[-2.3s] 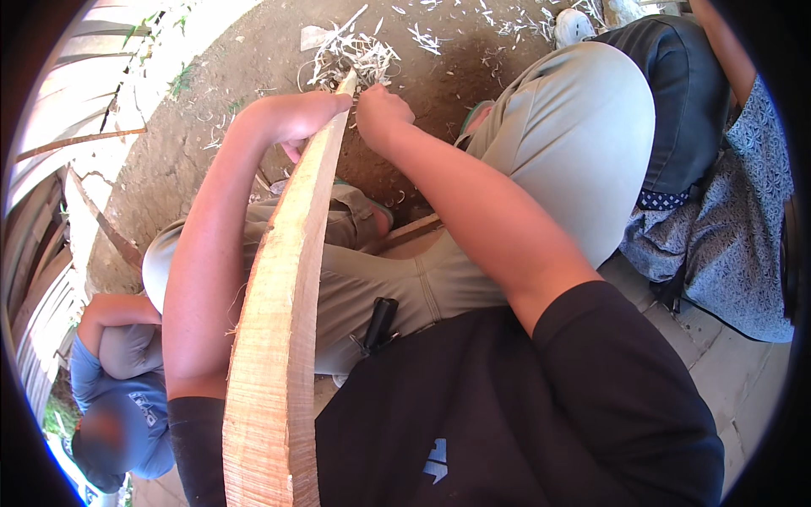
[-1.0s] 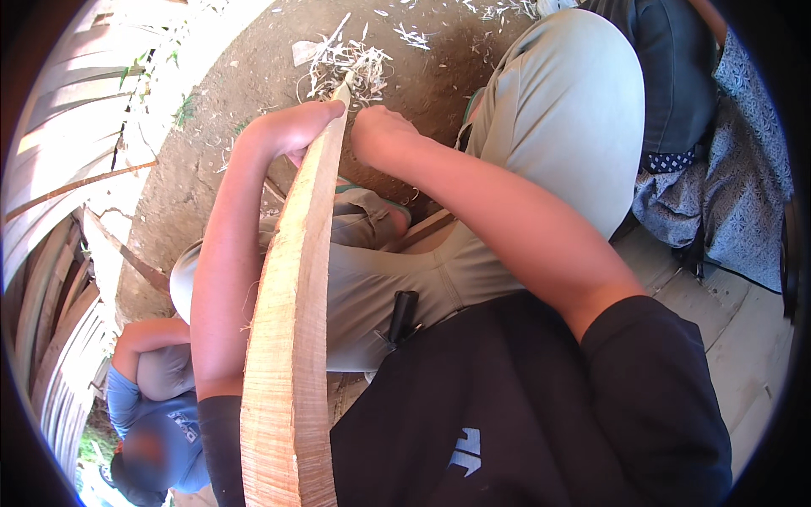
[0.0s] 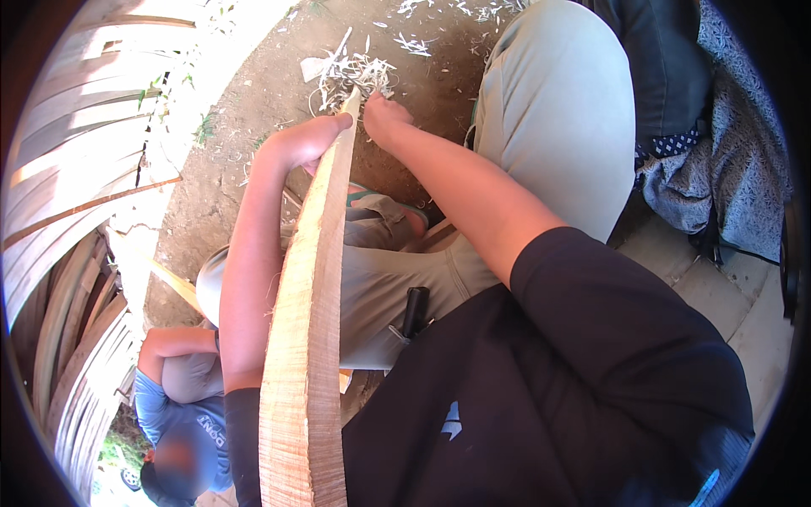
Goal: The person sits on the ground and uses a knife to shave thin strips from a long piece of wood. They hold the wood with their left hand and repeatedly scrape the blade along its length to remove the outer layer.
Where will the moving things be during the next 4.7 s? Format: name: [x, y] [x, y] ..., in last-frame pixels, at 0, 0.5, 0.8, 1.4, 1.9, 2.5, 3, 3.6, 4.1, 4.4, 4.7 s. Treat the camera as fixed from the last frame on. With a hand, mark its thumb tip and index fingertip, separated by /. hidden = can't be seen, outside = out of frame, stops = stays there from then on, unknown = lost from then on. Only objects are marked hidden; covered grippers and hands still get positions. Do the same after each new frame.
long pale wooden plank: [312, 279] [318, 273] [321, 272] [321, 270] [309, 271] [300, 271] [305, 278] [297, 281] stops
left hand: [349, 120]/[342, 139] [350, 120]/[347, 141] [346, 118]/[344, 139] [352, 121]/[346, 145] [350, 119]/[340, 142] [355, 118]/[345, 140] [344, 121]/[339, 142] [336, 125]/[336, 144] stops
right hand: [377, 112]/[381, 107] [383, 109]/[386, 106] [382, 139]/[384, 132] [372, 159]/[381, 161] [371, 156]/[378, 150] [368, 142]/[374, 140] [373, 141]/[383, 136] [374, 154]/[382, 157] [363, 164]/[371, 157] [360, 154]/[372, 147] [365, 134]/[374, 126]

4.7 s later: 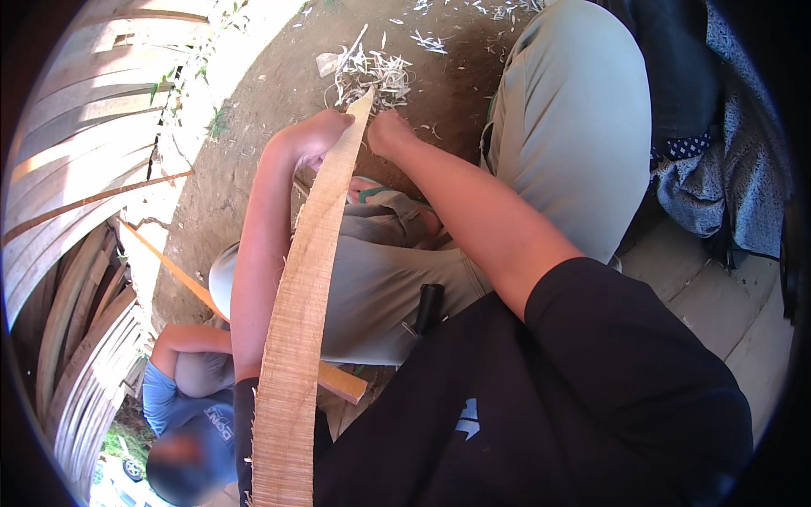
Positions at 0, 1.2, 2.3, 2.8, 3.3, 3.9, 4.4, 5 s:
long pale wooden plank: [307, 276] [308, 283] [349, 285] [353, 280] [346, 281] [351, 279] stops
left hand: [352, 120]/[352, 138] [376, 134]/[354, 156] [387, 120]/[373, 126] [387, 125]/[379, 129] [384, 125]/[377, 125] [380, 129]/[375, 129] [381, 129]/[376, 129] [373, 132]/[371, 127]
right hand: [381, 129]/[390, 121] [393, 121]/[395, 115] [426, 90]/[432, 77] [426, 87]/[431, 74] [427, 75]/[430, 72] [436, 90]/[439, 88] [427, 91]/[429, 86] [431, 93]/[428, 85]

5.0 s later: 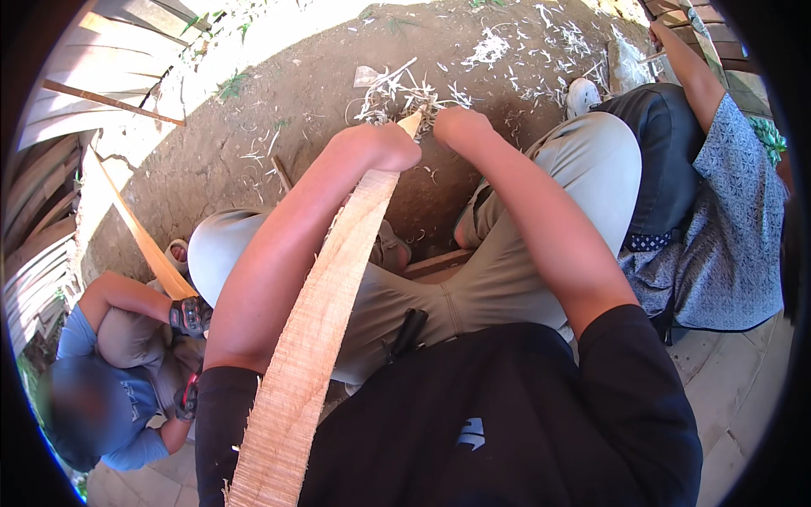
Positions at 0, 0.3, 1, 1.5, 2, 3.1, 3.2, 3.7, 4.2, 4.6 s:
long pale wooden plank: [329, 286] [343, 289] [360, 290] [349, 291] [349, 292] [349, 288] [355, 288] [358, 289] [344, 290] [329, 281]
small knife: hidden hidden [447, 119] hidden hidden [447, 102] [447, 102] [446, 102] hidden hidden
right hand: [456, 141]/[454, 133] [456, 143]/[454, 133] [456, 150]/[454, 139] [461, 137]/[461, 134] [458, 142]/[459, 140] [457, 130]/[457, 124] [456, 132]/[456, 126] [451, 134]/[452, 127] [470, 131]/[461, 130] [463, 162]/[460, 155]

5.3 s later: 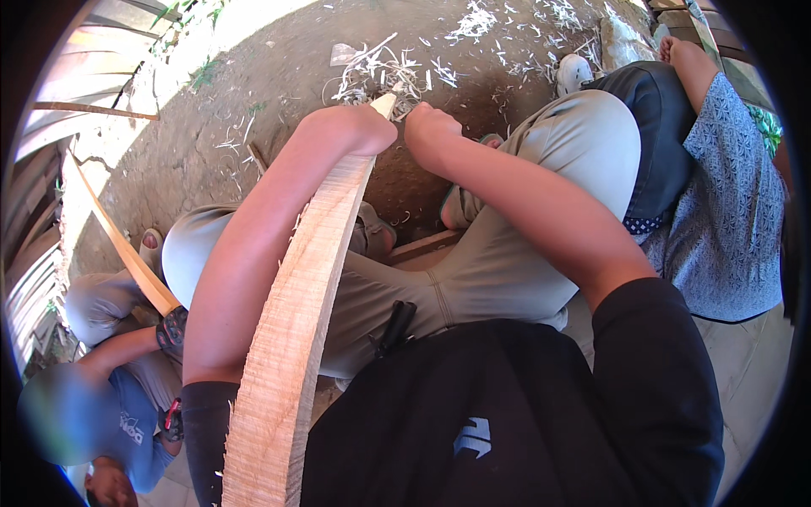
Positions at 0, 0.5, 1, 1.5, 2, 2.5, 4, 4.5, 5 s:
long pale wooden plank: [307, 279] [305, 274] [309, 273] [302, 283] [305, 278] [315, 273] [332, 276] [316, 277] [344, 275]
right hand: [423, 139]/[427, 126] [436, 124]/[438, 116] [447, 144]/[442, 136] [416, 157]/[424, 126] [421, 127]/[432, 117] [420, 124]/[433, 113] [451, 112]/[449, 111] [451, 135]/[444, 118] [446, 99]/[446, 101]

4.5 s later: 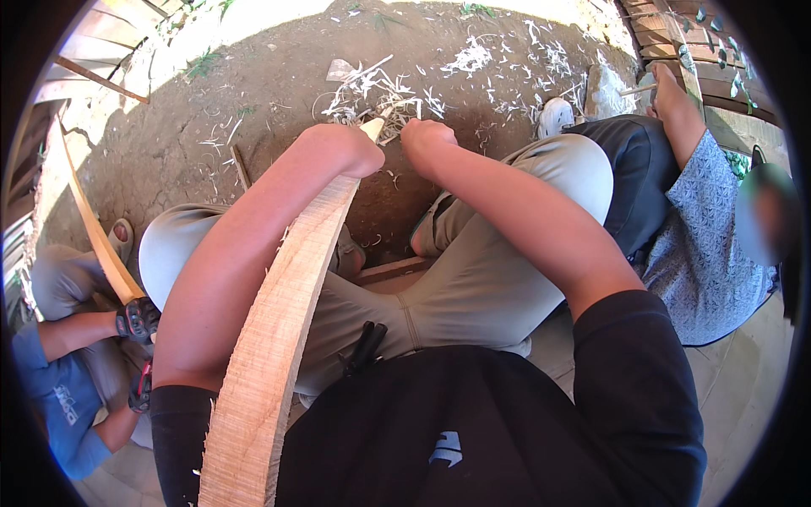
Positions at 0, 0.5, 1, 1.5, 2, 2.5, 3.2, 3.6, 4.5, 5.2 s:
long pale wooden plank: [286, 292] [315, 292] [314, 295] [313, 291] [330, 289] [314, 291] [300, 292] [306, 291] [327, 300] [295, 299]
right hand: [429, 163]/[424, 146] [427, 128]/[427, 129] [435, 136]/[432, 132] [437, 162]/[434, 145] [433, 132]/[433, 126] [433, 151]/[433, 143] [417, 144]/[422, 137] [420, 132]/[417, 130] [424, 157]/[423, 144] [419, 136]/[422, 128]

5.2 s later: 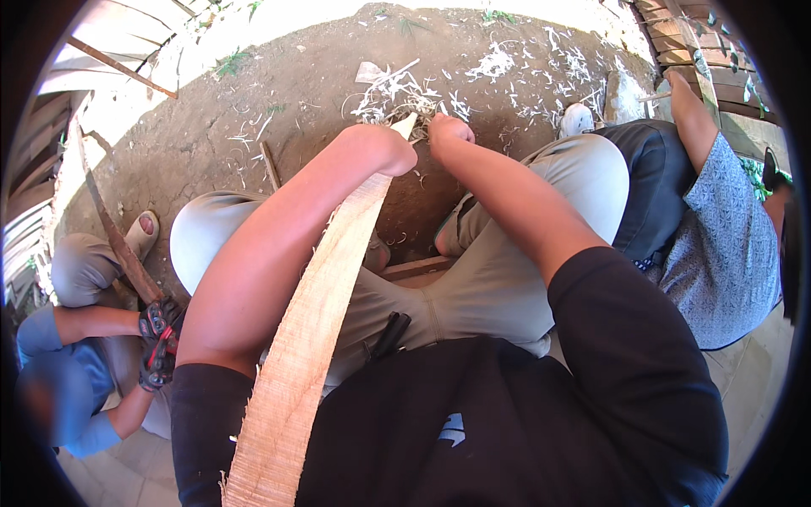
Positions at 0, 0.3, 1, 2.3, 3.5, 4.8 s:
left hand: [396, 160]/[391, 156] [393, 161]/[389, 158] [385, 151]/[387, 146] [392, 153]/[387, 150] [386, 160]/[382, 156] [383, 154]/[371, 150]
right hand: [443, 140]/[446, 133] [448, 133]/[450, 128] [435, 120]/[444, 122] [440, 137]/[443, 125] [446, 133]/[450, 130] [448, 113]/[448, 113]

